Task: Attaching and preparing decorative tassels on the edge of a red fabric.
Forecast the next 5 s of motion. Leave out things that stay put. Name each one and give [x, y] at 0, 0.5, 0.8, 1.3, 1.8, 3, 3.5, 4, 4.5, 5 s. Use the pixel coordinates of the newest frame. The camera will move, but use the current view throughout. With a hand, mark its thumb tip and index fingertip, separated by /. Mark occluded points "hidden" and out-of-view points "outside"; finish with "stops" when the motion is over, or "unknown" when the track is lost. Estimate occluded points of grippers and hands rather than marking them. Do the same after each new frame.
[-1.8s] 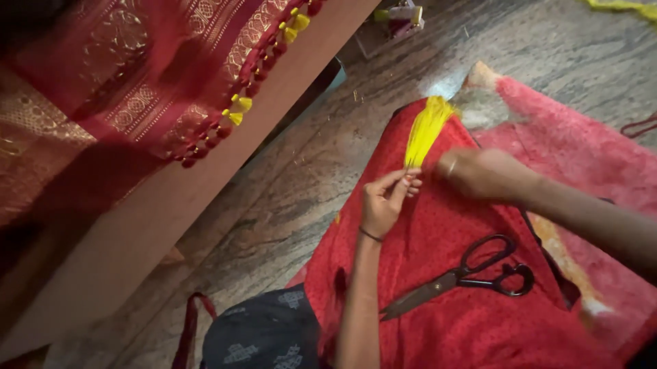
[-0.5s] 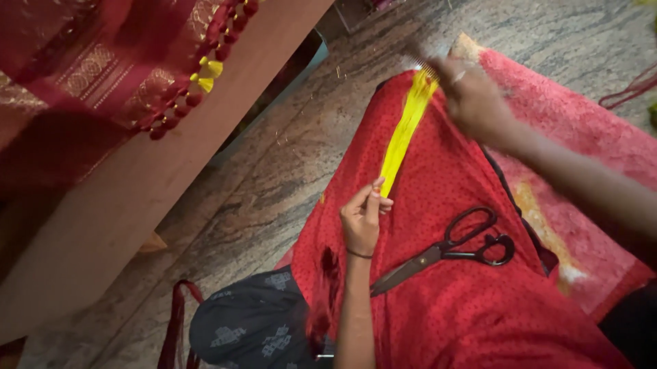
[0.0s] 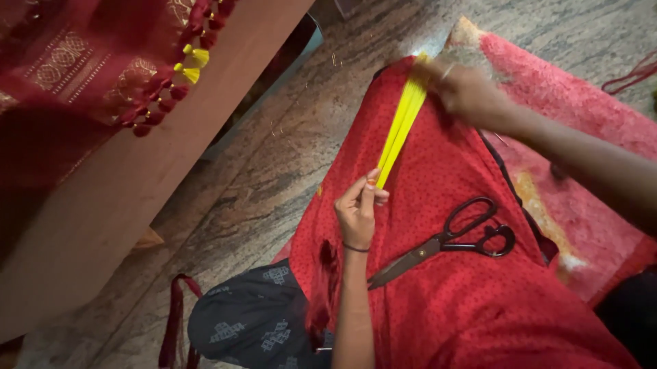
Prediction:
yellow thread bundle: [402, 123] [403, 123] [402, 120] [390, 127] [386, 132] [391, 137] [394, 127] [382, 134] [386, 133] [389, 128]
dark brown comb: [419, 53] [419, 56] [380, 152] [404, 64] [421, 81] [414, 84] [388, 140] [391, 114] [409, 88] [416, 67]
sewing needle: hidden hidden hidden hidden hidden hidden [345, 178] [346, 180] [350, 187] [354, 188]
left hand: [368, 184]/[375, 172] [367, 183]/[373, 170] [365, 184]/[371, 171] [347, 188]/[352, 176] [339, 196]/[343, 184] [358, 192]/[359, 179] [348, 186]/[348, 175] [349, 186]/[349, 181] [353, 188]/[352, 184] [354, 191]/[351, 182]
right hand: [434, 94]/[409, 75] [437, 83]/[427, 54] [423, 139]/[394, 123] [423, 97]/[406, 84] [440, 83]/[426, 66] [426, 93]/[405, 75] [426, 129]/[388, 125] [408, 127]/[382, 113] [419, 84]/[408, 71] [435, 80]/[425, 69]

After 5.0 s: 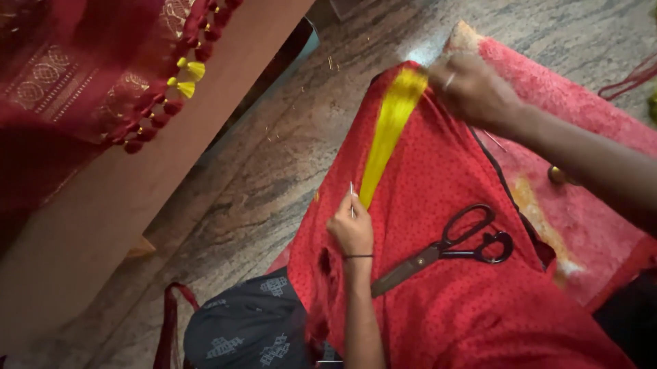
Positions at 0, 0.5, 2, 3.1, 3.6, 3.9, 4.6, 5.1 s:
yellow thread bundle: [388, 131] [391, 130] [382, 126] [401, 142] [395, 141] [398, 136] [388, 143] [387, 142]
dark brown comb: [415, 70] [421, 48] [423, 46] [433, 90] [446, 48] [387, 170] [418, 114] [437, 138]
right hand: [434, 83]/[424, 72] [439, 74]/[435, 66] [440, 80]/[437, 70] [455, 98]/[432, 84] [465, 78]/[458, 71] [423, 164]/[400, 153] [437, 125]/[420, 113] [459, 135]/[447, 130]

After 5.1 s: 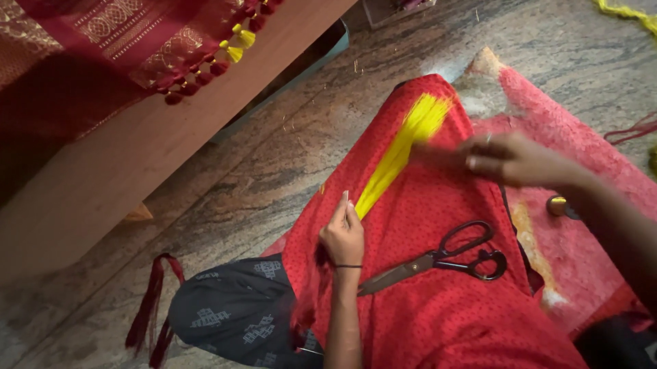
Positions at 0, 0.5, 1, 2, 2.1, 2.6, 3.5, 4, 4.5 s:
yellow thread bundle: [400, 154] [389, 154] [273, 193] [273, 168] [271, 171] [253, 182] [254, 181] [232, 169] [258, 195]
dark brown comb: [450, 158] [446, 213] stops
sewing needle: [347, 198] [320, 197] hidden hidden hidden hidden hidden hidden hidden
left hand: [349, 203]/[345, 191] [320, 200]/[323, 190] [228, 173]/[224, 156] [205, 143]/[220, 145] [205, 143]/[221, 147] [207, 145]/[220, 142] [202, 115]/[225, 125] [185, 149]/[206, 142] [208, 139]/[217, 124]
right hand: [470, 159]/[459, 153] [331, 203]/[326, 190] [264, 149]/[260, 144] [244, 146]/[239, 140] [243, 147]/[238, 143] [233, 147]/[232, 120] [220, 151]/[214, 152] [213, 145]/[207, 135] [186, 118]/[177, 124]

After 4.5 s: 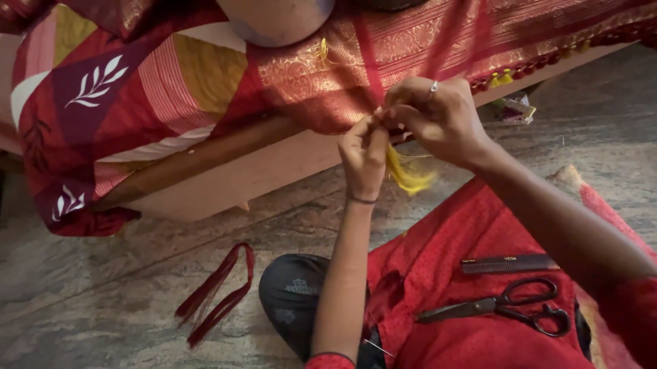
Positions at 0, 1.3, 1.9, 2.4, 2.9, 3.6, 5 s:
yellow thread bundle: [402, 172] [385, 119] [384, 125] [380, 157] stops
dark brown comb: [510, 263] [510, 263] [510, 263] [510, 263] [510, 263] hidden [404, 133]
left hand: [384, 125]/[394, 118] [368, 124]/[395, 114] [378, 127]/[378, 103] [370, 128]/[358, 129] [366, 146]/[356, 138] [368, 120]/[373, 125] [369, 127]/[378, 129]

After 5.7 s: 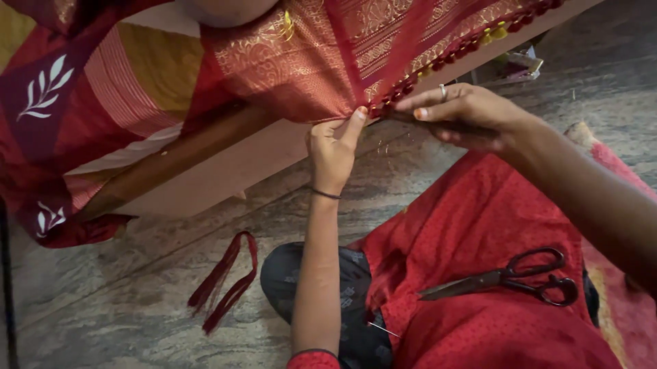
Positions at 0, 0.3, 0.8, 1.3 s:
yellow thread bundle: [370, 144] [370, 144] [369, 132] [381, 152]
dark brown comb: [436, 123] [419, 138] [462, 232] [462, 232]
left hand: [361, 110]/[363, 108] [357, 112]/[369, 121] [371, 134]/[379, 133] [363, 131]/[362, 123]
right hand: [420, 116]/[403, 107] [426, 135]/[405, 128] [459, 211]/[457, 208] [370, 119]/[363, 126]

